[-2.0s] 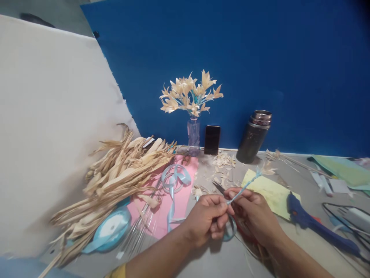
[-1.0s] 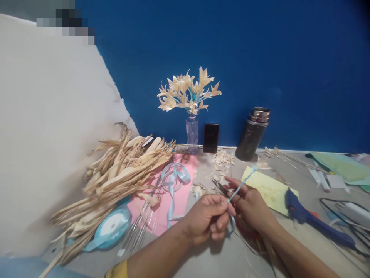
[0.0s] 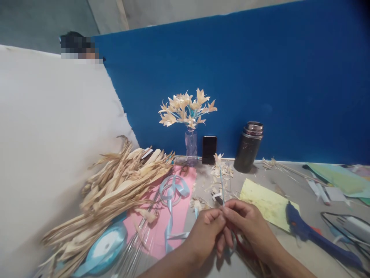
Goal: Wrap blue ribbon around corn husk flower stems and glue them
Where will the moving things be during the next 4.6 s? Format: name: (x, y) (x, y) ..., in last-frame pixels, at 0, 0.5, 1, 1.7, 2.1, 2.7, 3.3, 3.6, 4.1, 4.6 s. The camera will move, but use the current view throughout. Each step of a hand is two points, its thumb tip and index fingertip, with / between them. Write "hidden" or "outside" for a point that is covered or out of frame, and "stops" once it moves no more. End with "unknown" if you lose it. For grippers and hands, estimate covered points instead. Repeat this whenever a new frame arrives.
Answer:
corn husk flower with blue-wrapped stem: (221, 184) (221, 184) (214, 184) (210, 185) (212, 198) (215, 200) (214, 200) (214, 203) (215, 206) (226, 191)
left hand: (228, 212)/(231, 232) (216, 202)/(215, 219) (208, 193)/(206, 210) (209, 188)/(214, 191) (221, 198)/(222, 206) (221, 198)/(222, 201) (218, 199)/(217, 199) (218, 201)/(213, 204) (218, 202)/(219, 213) (207, 207)/(213, 216)
right hand: (221, 207)/(224, 217) (223, 207)/(225, 217) (223, 208)/(225, 219) (223, 211)/(223, 222) (218, 217)/(216, 224) (222, 220)/(224, 232) (221, 219)/(226, 231) (219, 221)/(223, 234) (217, 223)/(213, 223) (223, 211)/(221, 219)

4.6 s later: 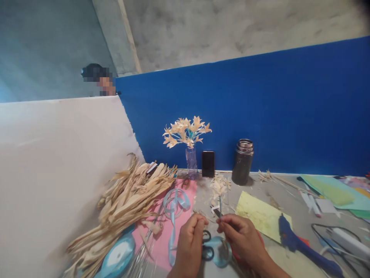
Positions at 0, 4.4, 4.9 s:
corn husk flower with blue-wrapped stem: (220, 204) (269, 174) (272, 176)
right hand: (218, 222)/(216, 229) (277, 176)/(278, 174) (276, 171)/(278, 166)

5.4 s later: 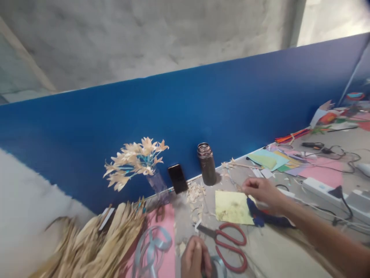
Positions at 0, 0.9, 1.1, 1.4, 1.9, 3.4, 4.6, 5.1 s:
corn husk flower with bare stem: (238, 186) outside outside outside outside (191, 268) stops
long light blue ribbon: (153, 249) (153, 249) (153, 249) (153, 249) (153, 249) (157, 253) outside outside
right hand: (242, 188)/(244, 194) outside outside outside outside (235, 250)/(237, 254) outside (216, 271)/outside

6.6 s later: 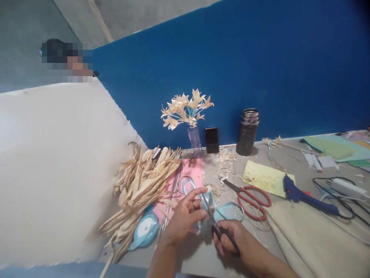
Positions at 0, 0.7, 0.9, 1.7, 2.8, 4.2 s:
black-handled scissors: (215, 225) (220, 224) (220, 225) (220, 223) (224, 225) (266, 218)
long light blue ribbon: (203, 202) (203, 208) (204, 209) (207, 212) (208, 209) (183, 207)
left hand: (208, 213)/(206, 192) (209, 205)/(203, 214) (208, 204)/(202, 215) (211, 208)/(205, 223) (209, 204)/(204, 217) (180, 200)/(176, 213)
right hand: (214, 241)/(219, 247) (234, 241)/(220, 251) (221, 246)/(224, 252) (237, 231)/(225, 247) (236, 237)/(227, 254) (271, 236)/(255, 242)

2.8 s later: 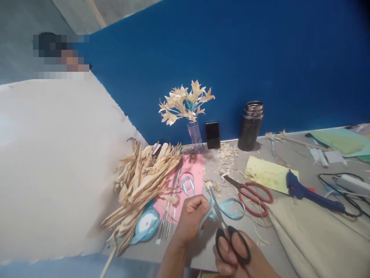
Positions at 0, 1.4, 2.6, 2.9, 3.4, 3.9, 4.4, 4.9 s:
black-handled scissors: (224, 225) (269, 220) (218, 207) stops
long light blue ribbon: (208, 207) (182, 204) (187, 198) stops
short light blue ribbon strip: hidden (221, 211) (219, 203) (226, 222) (229, 213) (234, 218) (241, 217) (227, 203)
left hand: (209, 201)/(204, 214) (180, 197)/(176, 210) (216, 206)/(216, 210) (225, 232)/(219, 233) (237, 223)/(231, 229) (242, 230)/(235, 233) (242, 236)/(236, 231) (228, 208)/(222, 212)
right hand: (237, 235)/(227, 251) (273, 235)/(255, 240) (220, 206)/(220, 205) (230, 218)/(232, 227) (245, 204)/(233, 209) (234, 208)/(239, 216) (239, 200)/(244, 208) (258, 192)/(257, 198)

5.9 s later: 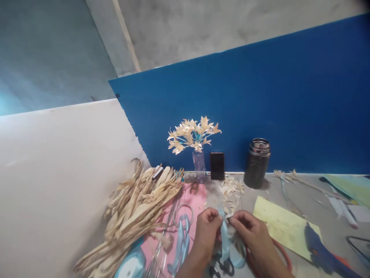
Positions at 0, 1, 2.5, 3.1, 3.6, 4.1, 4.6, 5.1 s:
short light blue ribbon strip: (224, 233) (237, 244) (196, 230) (260, 266) (259, 236) (271, 227) (282, 219) (285, 232)
dark blue glue gun: (327, 257) (327, 257) (317, 254) (323, 255) (337, 255) (329, 243) outside outside
left hand: (225, 216)/(220, 220) (240, 229)/(232, 232) (200, 218)/(192, 224) (264, 270)/(265, 273) (263, 241)/(261, 247) (288, 205)/(279, 200) (284, 225)/(279, 229) (285, 238)/(281, 245)
right hand: (229, 219)/(232, 226) (236, 220)/(240, 226) (302, 233)/(298, 236) (339, 269)/(332, 258) (350, 267)/(337, 249) (347, 257)/(335, 245) outside outside

